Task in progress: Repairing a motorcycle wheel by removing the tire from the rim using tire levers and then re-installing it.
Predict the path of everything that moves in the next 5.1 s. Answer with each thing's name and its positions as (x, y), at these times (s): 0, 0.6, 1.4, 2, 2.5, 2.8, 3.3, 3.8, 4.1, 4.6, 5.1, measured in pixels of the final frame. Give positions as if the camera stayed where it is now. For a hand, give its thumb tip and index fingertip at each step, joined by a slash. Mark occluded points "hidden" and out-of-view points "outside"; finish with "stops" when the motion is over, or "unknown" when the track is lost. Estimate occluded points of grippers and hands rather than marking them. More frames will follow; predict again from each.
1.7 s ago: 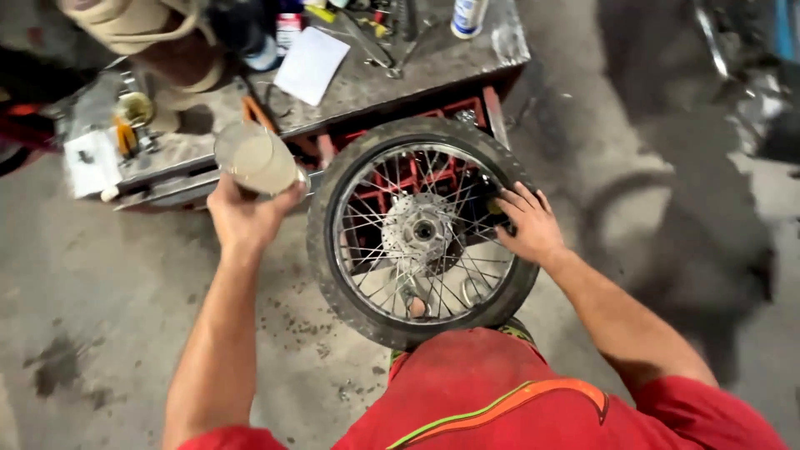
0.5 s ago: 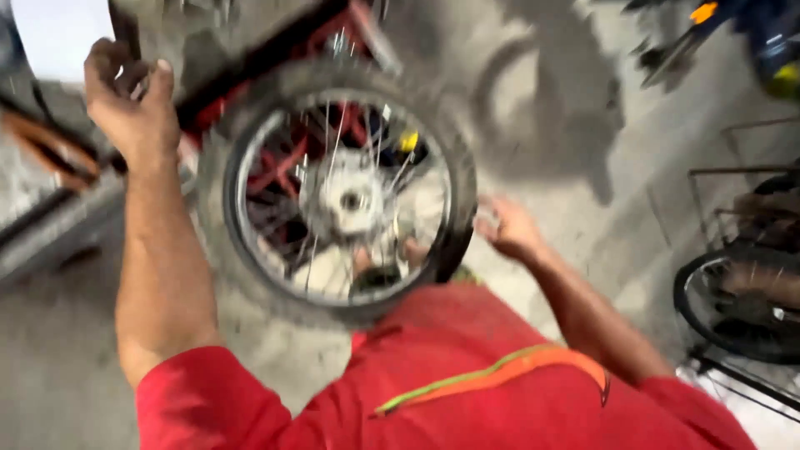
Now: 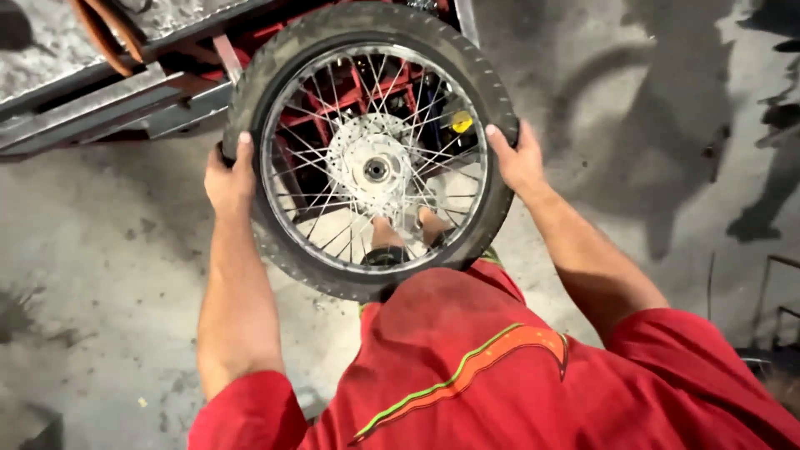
spoked motorcycle wheel with tire: (372, 156) (407, 178) (423, 182) (395, 183) (417, 188) (434, 182) (399, 166) (375, 163) (376, 154) (391, 161) (392, 158)
left hand: (245, 136)/(222, 143) (297, 134)/(263, 150) (438, 110)/(393, 115) (443, 106)/(396, 114) (434, 109)/(365, 113) (457, 101)/(405, 108) (527, 153)/(481, 142) (486, 174)/(460, 136) (483, 144)/(469, 124) (488, 172)/(476, 170) (487, 151)/(481, 153)
right hand: (490, 127)/(504, 120) (519, 169)/(522, 168) (497, 261)/(501, 246) (526, 142)/(527, 139) (534, 170)/(531, 149) (546, 149)/(539, 155) (543, 150)/(538, 151) (512, 126)/(515, 133) (514, 120)/(520, 126) (522, 105)/(522, 113) (518, 107)/(519, 114)

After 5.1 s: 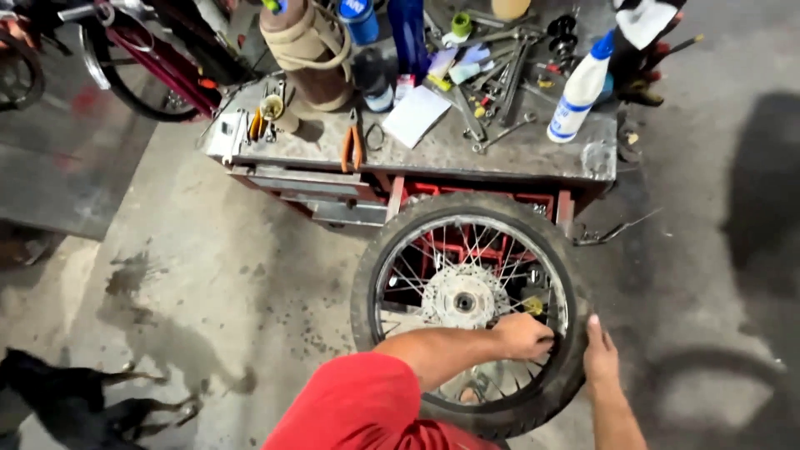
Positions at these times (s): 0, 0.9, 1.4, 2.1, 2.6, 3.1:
left hand: (550, 340)/(545, 342) (560, 314)/(548, 298) (565, 326)/(549, 302) (549, 316)/(535, 297) (548, 332)/(545, 335) (539, 328)/(538, 331)
right hand: (589, 315)/(592, 328) (591, 337)/(593, 346) (594, 318)/(604, 333) (576, 306)/(587, 320) (581, 322)/(577, 330) (535, 356)/(541, 342)

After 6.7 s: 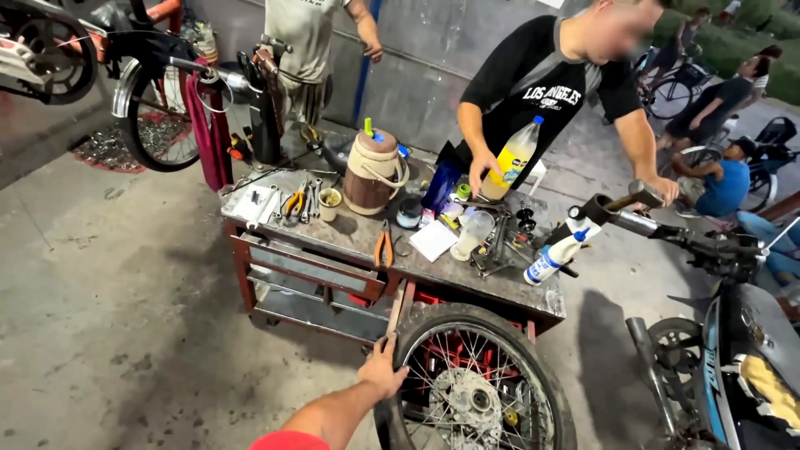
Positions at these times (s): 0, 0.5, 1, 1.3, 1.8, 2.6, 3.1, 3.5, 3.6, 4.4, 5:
spoked motorcycle wheel with tire: (475, 397) (476, 393) (479, 406) (473, 409) (464, 410) outside outside outside outside outside outside
left hand: (408, 368)/(393, 335) (409, 366)/(393, 335) (407, 374)/(391, 337) (405, 377)/(384, 338) (390, 398)/(356, 390) outside outside (414, 444)/(370, 429) (431, 407)/(400, 391) (518, 385)/(485, 390) (514, 381)/(481, 387)

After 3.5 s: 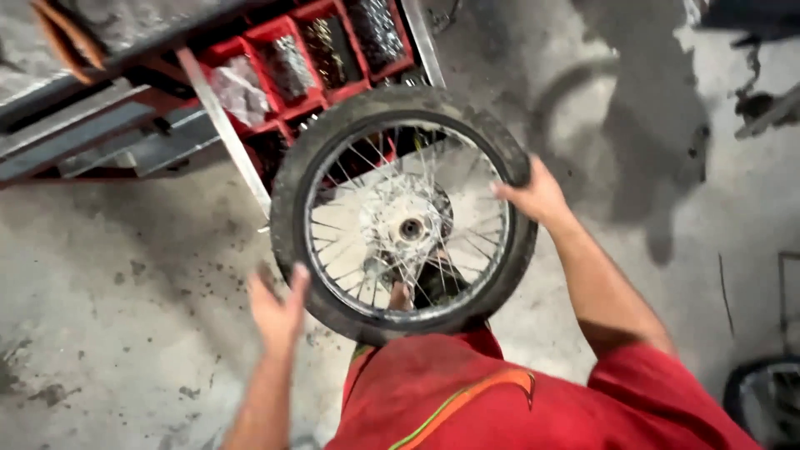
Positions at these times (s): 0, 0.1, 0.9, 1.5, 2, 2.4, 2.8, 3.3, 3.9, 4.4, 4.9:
spoked motorcycle wheel with tire: (405, 217) (404, 213) (418, 210) (422, 200) (411, 196) (413, 207) (415, 213) (418, 215) (411, 205) (415, 208) (419, 216)
left hand: (308, 259)/(269, 262) (296, 219)/(263, 216) (409, 85)/(379, 115) (405, 81)/(375, 113) (386, 81)/(364, 109) (377, 107)/(344, 120) (370, 116)/(342, 125) (338, 139)/(319, 135) (315, 147)/(304, 146) (313, 148)/(307, 154) (310, 181)/(291, 183)
right hand: (490, 185)/(518, 159) (480, 163)/(510, 139) (450, 96)/(478, 125) (424, 72)/(454, 90) (428, 79)/(452, 83) (469, 150)/(463, 86) (462, 151)/(462, 86) (466, 112)/(486, 123) (497, 127)/(513, 139) (519, 144)/(530, 158) (537, 171)/(539, 196)

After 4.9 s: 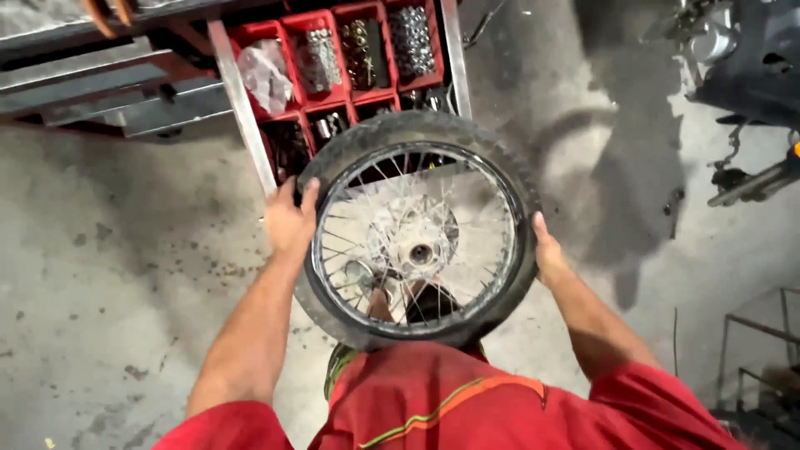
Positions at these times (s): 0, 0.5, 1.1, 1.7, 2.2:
spoked motorcycle wheel with tire: (416, 235) (432, 212) (379, 152) (378, 152) (385, 151)
left hand: (315, 184)/(295, 182) (286, 164)/(264, 164) (225, 114)/(221, 148) (237, 133)/(228, 151) outside
right hand: (535, 210)/(530, 232) (582, 175)/(571, 191) (495, 67)/(509, 89) (493, 73)/(503, 86) (416, 263)/(433, 246)

